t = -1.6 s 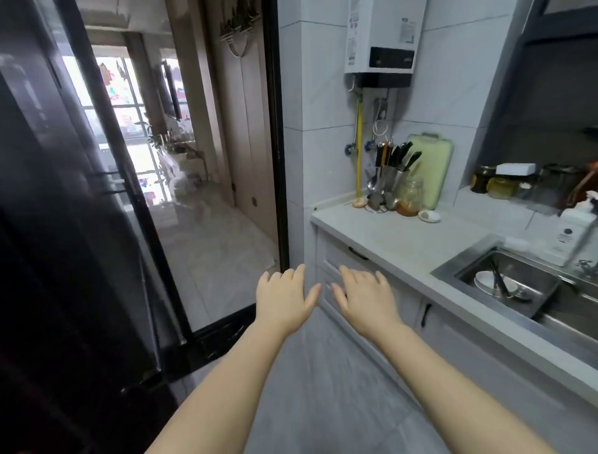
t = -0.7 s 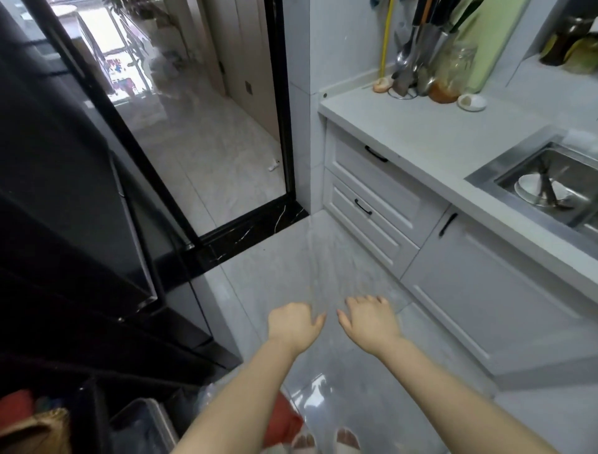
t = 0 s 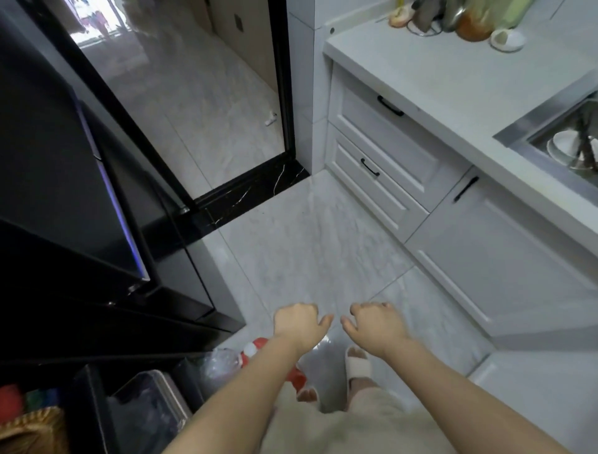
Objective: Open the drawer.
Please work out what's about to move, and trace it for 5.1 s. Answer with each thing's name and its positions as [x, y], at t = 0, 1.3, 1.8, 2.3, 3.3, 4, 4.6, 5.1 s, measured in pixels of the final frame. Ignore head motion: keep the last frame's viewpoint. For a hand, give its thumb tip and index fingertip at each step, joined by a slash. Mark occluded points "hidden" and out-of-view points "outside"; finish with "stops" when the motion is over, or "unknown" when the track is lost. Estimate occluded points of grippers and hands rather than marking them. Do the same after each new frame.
left hand: [328, 312]/[310, 319] [290, 223]/[277, 240] [269, 183]/[258, 197] [277, 127]/[266, 141] [314, 97]/[302, 104] [365, 109]/[359, 114] [376, 111]/[382, 107] [377, 111]/[382, 106]
right hand: [344, 315]/[356, 315] [313, 226]/[321, 226] [291, 181]/[298, 182] [296, 136]/[303, 141] [325, 108]/[337, 119] [372, 114]/[384, 121] [377, 114]/[390, 113] [378, 114]/[386, 116]

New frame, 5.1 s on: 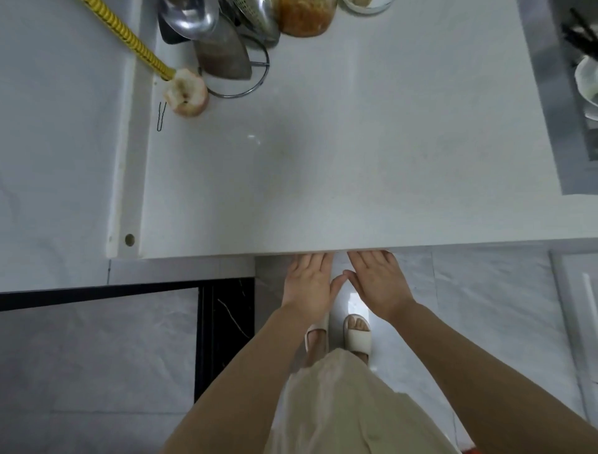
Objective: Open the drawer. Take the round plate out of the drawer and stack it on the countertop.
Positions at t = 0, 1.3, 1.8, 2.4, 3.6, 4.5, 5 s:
white drawer with wire dish rack: hidden [346, 279] [348, 296] [345, 326] [313, 304] stops
round white plate: hidden [417, 247] [417, 247] [417, 247] [419, 292] [416, 294] [387, 301]
left hand: [345, 271]/[328, 242] [328, 324]/[333, 296] [335, 350]/[335, 333] [344, 404]/[340, 397] [410, 350]/[395, 321] [378, 304]/[377, 287] [342, 327]/[338, 310]
right hand: [348, 270]/[352, 253] [375, 314]/[368, 302] [377, 353]/[374, 341] [380, 412]/[374, 397] [451, 360]/[454, 331] [479, 325]/[477, 309] [456, 331]/[452, 313]

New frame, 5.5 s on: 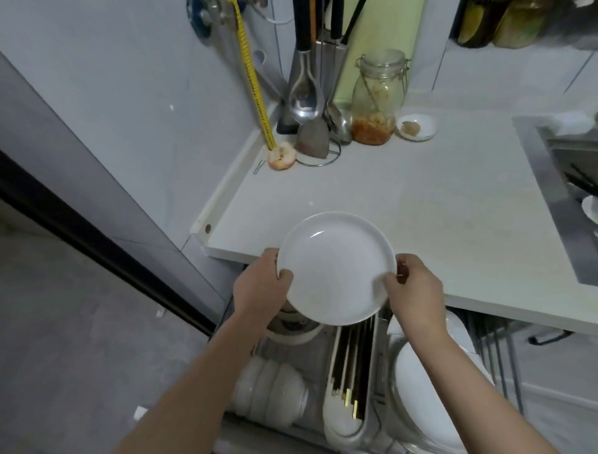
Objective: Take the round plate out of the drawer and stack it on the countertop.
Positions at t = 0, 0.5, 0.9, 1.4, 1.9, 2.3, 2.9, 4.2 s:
round white plate: [337, 268] [289, 210] [282, 205] [277, 199] stops
round white plate: [435, 393] [435, 393] [435, 393] [435, 393] [435, 393] [439, 388] [436, 388] [306, 235]
left hand: [284, 266]/[281, 253] [243, 203]/[240, 199] [238, 198]/[237, 193] [246, 221]/[239, 211] [377, 345]/[375, 342] [409, 365]/[396, 349] [397, 360]/[393, 345] [247, 221]/[244, 216]
right hand: [392, 274]/[389, 260] [328, 215]/[329, 208] [319, 210]/[320, 204] [335, 226]/[336, 221] [453, 390]/[450, 376] [502, 416]/[506, 416] [499, 411]/[504, 409] [355, 236]/[365, 236]

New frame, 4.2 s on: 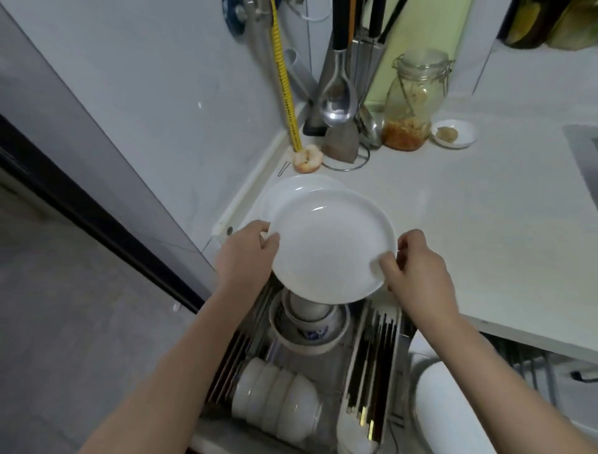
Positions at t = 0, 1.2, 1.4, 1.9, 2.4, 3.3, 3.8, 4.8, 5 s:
round white plate: [332, 245] [309, 210] [308, 209] [296, 197] [296, 197] [296, 197] [296, 197] [296, 197] hidden
round white plate: [458, 412] [458, 412] [458, 412] [458, 412] [458, 412] [448, 418] [455, 412] [343, 246] [317, 211]
left hand: [272, 229]/[268, 222] [263, 194]/[255, 198] [264, 201]/[257, 202] [303, 292]/[295, 291] [413, 392]/[397, 384] [418, 394]/[405, 371] [416, 390]/[411, 375] [279, 242]/[277, 230] [261, 208]/[255, 202]
right hand: [387, 252]/[398, 252] [349, 208]/[356, 211] [344, 209]/[353, 213] [361, 294]/[367, 280] [468, 419]/[472, 401] outside/[535, 448] outside/[548, 451] [404, 257]/[414, 248] [370, 216]/[378, 209]

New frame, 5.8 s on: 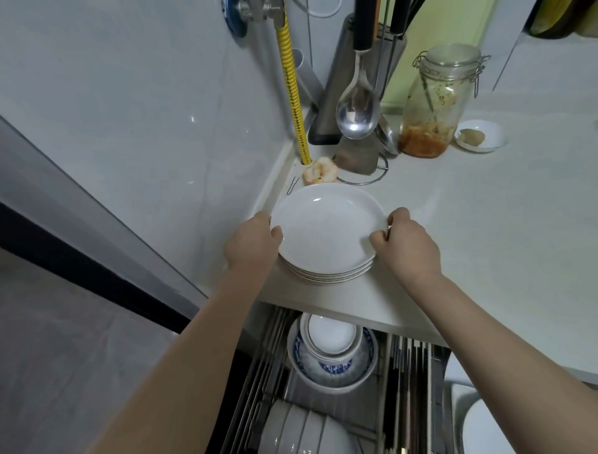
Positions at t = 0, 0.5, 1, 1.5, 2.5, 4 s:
round white plate: [488, 432] [488, 432] [488, 432] outside [474, 442] [330, 218]
left hand: [271, 224]/[264, 227] [292, 276]/[286, 272] [452, 435]/[431, 422] outside/[470, 445] [444, 441]/[430, 412] [258, 218]/[254, 217]
right hand: [384, 234]/[393, 230] [400, 278]/[400, 270] [515, 443]/[508, 422] outside outside [396, 228]/[402, 227]

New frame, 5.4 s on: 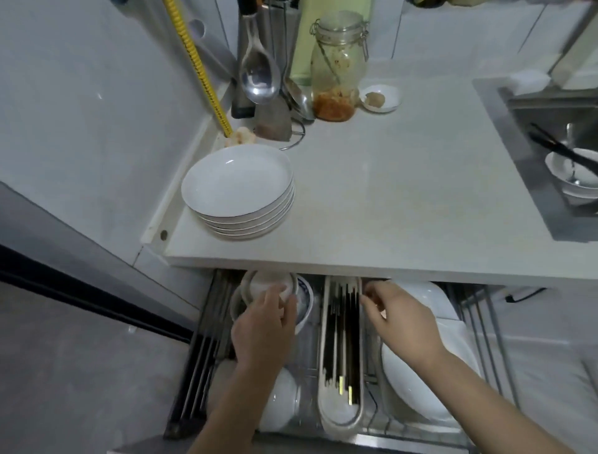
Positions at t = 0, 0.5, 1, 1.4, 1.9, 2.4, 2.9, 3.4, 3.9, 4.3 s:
round white plate: [428, 374] [428, 374] [429, 368] [427, 366] [418, 359] [367, 324] [256, 187] [234, 172] stops
left hand: [292, 295]/[285, 290] [391, 367]/[374, 362] [388, 356]/[384, 332] [383, 351]/[374, 331] [368, 351]/[359, 341] [301, 325]/[292, 317] [179, 195]/[171, 188] [172, 175]/[168, 173] [182, 177]/[178, 178] [178, 181]/[184, 184]
right hand: [363, 294]/[363, 291] [463, 376]/[470, 371] [484, 400]/[487, 381] [488, 395]/[487, 377] [477, 374]/[482, 366] [431, 324]/[448, 318] [327, 177]/[337, 169] [289, 165]/[299, 162] [290, 171]/[300, 169] [282, 174]/[294, 170]

